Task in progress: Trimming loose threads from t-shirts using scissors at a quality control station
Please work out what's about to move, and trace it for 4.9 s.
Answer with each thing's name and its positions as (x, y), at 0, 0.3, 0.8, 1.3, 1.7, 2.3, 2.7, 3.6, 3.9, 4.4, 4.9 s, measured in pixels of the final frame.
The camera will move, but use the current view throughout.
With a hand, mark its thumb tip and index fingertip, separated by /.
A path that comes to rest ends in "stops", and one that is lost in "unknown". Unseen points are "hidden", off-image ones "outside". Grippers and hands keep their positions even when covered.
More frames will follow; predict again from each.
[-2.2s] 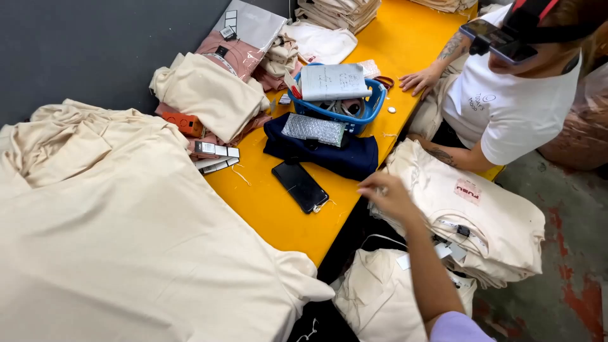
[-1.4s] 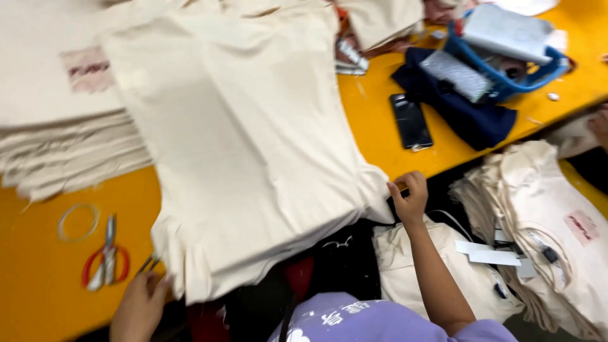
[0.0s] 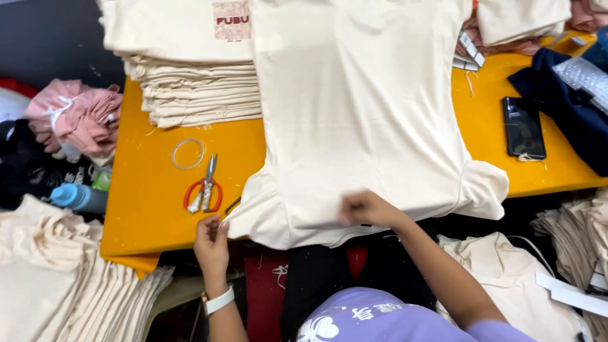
cream FUBU t-shirt: (361, 128) (349, 142) (345, 143) (341, 137) (336, 132) (342, 136) (345, 74) (385, 33) (415, 41) (450, 54) (359, 95)
left hand: (225, 222)/(219, 216) (213, 208)/(206, 203) (229, 230)/(224, 219) (242, 205)/(240, 199) (233, 222)/(228, 209) (204, 225)/(201, 216) (190, 74)/(187, 56) (321, 66)/(324, 67) (324, 69)/(324, 93) (325, 69)/(319, 74) (243, 21)/outside
right hand: (342, 219)/(343, 220) (490, 247)/(501, 236) (504, 215)/(504, 213) (508, 134)/(532, 126) (538, 178)/(528, 171) (542, 207)/(536, 196) (543, 62)/(504, 69) (546, 9)/(539, 5) outside outside outside

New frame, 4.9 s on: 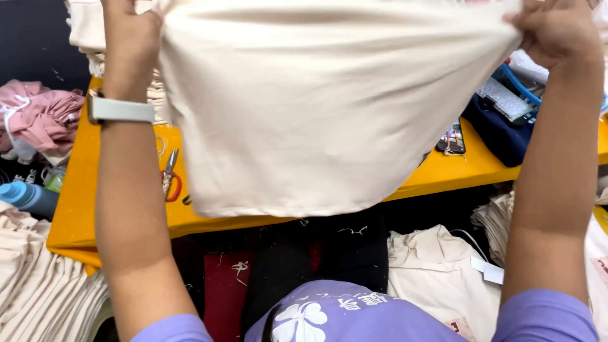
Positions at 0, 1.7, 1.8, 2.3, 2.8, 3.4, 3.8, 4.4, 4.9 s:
cream FUBU t-shirt: (318, 105) outside (197, 30) stops
cream FUBU t-shirt: (445, 280) (445, 280) (445, 280) (445, 280) (461, 311) (463, 303) (436, 277) (315, 93) (311, 157)
left hand: (196, 13)/outside outside (60, 34)/(59, 26) (346, 230)/(354, 228) (395, 276)/(396, 271) (422, 257)/(423, 256) (315, 218)/(314, 213) (171, 174)/(181, 171) (235, 133)/(234, 133)
right hand: (500, 25)/(504, 12) outside (337, 63)/(330, 58) (460, 284)/(466, 279) (412, 312)/(423, 308) (420, 313)/(440, 309) outside (469, 130)/(469, 147) (290, 141)/(291, 122)

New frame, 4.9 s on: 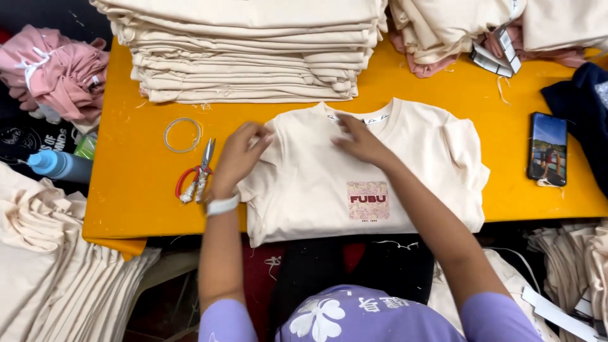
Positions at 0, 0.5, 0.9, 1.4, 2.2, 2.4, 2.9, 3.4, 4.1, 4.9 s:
cream FUBU t-shirt: (361, 176) (355, 162) (353, 158) (354, 158) (355, 168) (356, 170) (369, 174) stops
left hand: (273, 137)/(271, 133) (285, 105)/(294, 109) (285, 138)/(286, 115) (276, 126)/(275, 111) (313, 107)/(316, 100) (305, 164)/(304, 168) (311, 196)/(311, 187) (320, 195)/(320, 180) (336, 189)/(318, 174) (293, 186)/(296, 174)
right hand: (333, 141)/(337, 115) (330, 133)/(342, 89) (336, 141)/(351, 98) (345, 143)/(363, 100) (408, 104)/(405, 100) (427, 167)/(421, 172) (458, 187)/(461, 181) (413, 192)/(414, 186) (408, 184)/(414, 179) (435, 174)/(443, 192)

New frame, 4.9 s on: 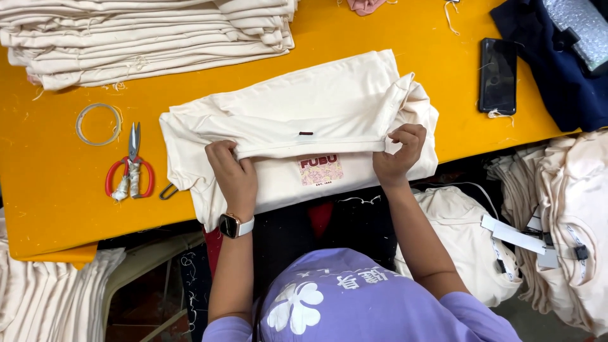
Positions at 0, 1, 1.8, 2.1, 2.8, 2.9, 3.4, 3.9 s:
small black thread snips: (168, 191) (168, 191) (168, 191) (168, 191) (172, 187) (173, 184) (212, 161) (265, 156)
left hand: (235, 162)/(234, 149) (225, 159)/(220, 145) (213, 138)/(221, 136) (224, 141)/(230, 138) (176, 189)/(161, 178) (177, 189)/(172, 184) (214, 173)/(202, 162) (259, 163)/(256, 155)
right hand: (383, 125)/(392, 142) (387, 124)/(392, 144) (403, 118)/(403, 117) (410, 105)/(407, 103) (286, 162)/(282, 159) (270, 164)/(266, 151) (270, 157)/(274, 151) (274, 158)/(275, 150)

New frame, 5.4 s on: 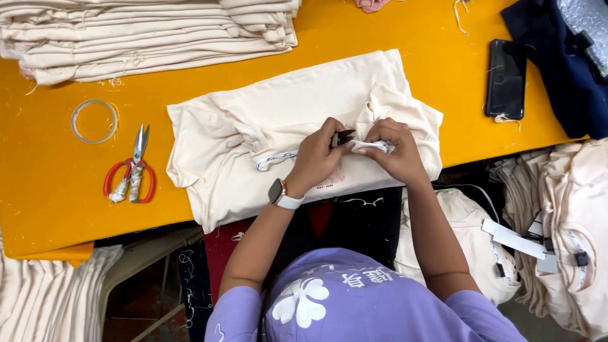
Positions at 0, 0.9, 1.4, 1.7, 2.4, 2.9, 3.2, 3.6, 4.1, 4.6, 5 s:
small black thread snips: (343, 137) (369, 159) (355, 154) (339, 154) (341, 157) (334, 161) (321, 158) (348, 218) (297, 170) (280, 121) (280, 108)
left hand: (351, 145)/(342, 135) (343, 151)/(358, 148) (337, 153)/(350, 145) (342, 162)/(333, 148) (342, 161)/(336, 153) (322, 157)/(326, 153) (334, 163)/(327, 155) (338, 195)/(347, 198) (311, 151)/(308, 157) (289, 110)/(284, 107) (297, 87)/(286, 99)
right hand: (357, 152)/(366, 147) (354, 162)/(367, 161) (349, 163)/(359, 162) (352, 166)/(361, 165) (350, 168)/(357, 165) (349, 169)/(357, 147) (350, 158)/(359, 150) (366, 127)/(368, 121) (362, 142)/(369, 131) (364, 151)/(347, 152) (357, 145)/(333, 153)

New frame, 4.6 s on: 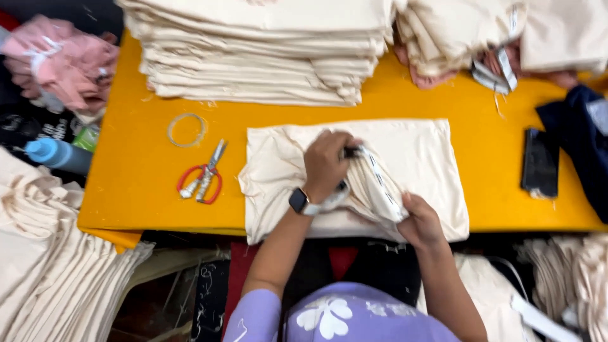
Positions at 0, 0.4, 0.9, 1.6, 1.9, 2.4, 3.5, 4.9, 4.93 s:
cream FUBU t-shirt: (356, 181) (359, 175) (357, 173) (357, 175) (355, 178) (358, 179) (358, 184) (368, 200) (366, 196)
small black thread snips: (351, 152) (356, 141) (327, 183) (355, 218) (266, 174) (252, 162) (296, 189) (272, 197) (267, 195)
left hand: (353, 147)/(351, 144) (368, 130)/(357, 137) (320, 191)/(324, 185) (349, 216)/(356, 202) (277, 163)/(271, 159) (270, 156)/(273, 156) (312, 191)/(315, 184) (271, 188)/(277, 184) (264, 184)/(272, 180)
right hand: (406, 197)/(390, 194) (403, 189)/(380, 192) (414, 184)/(419, 180) (329, 174)/(320, 164) (328, 178)/(334, 183) (306, 198)/(302, 183) (350, 212)/(348, 189) (418, 261)/(416, 228) (417, 270)/(413, 239)

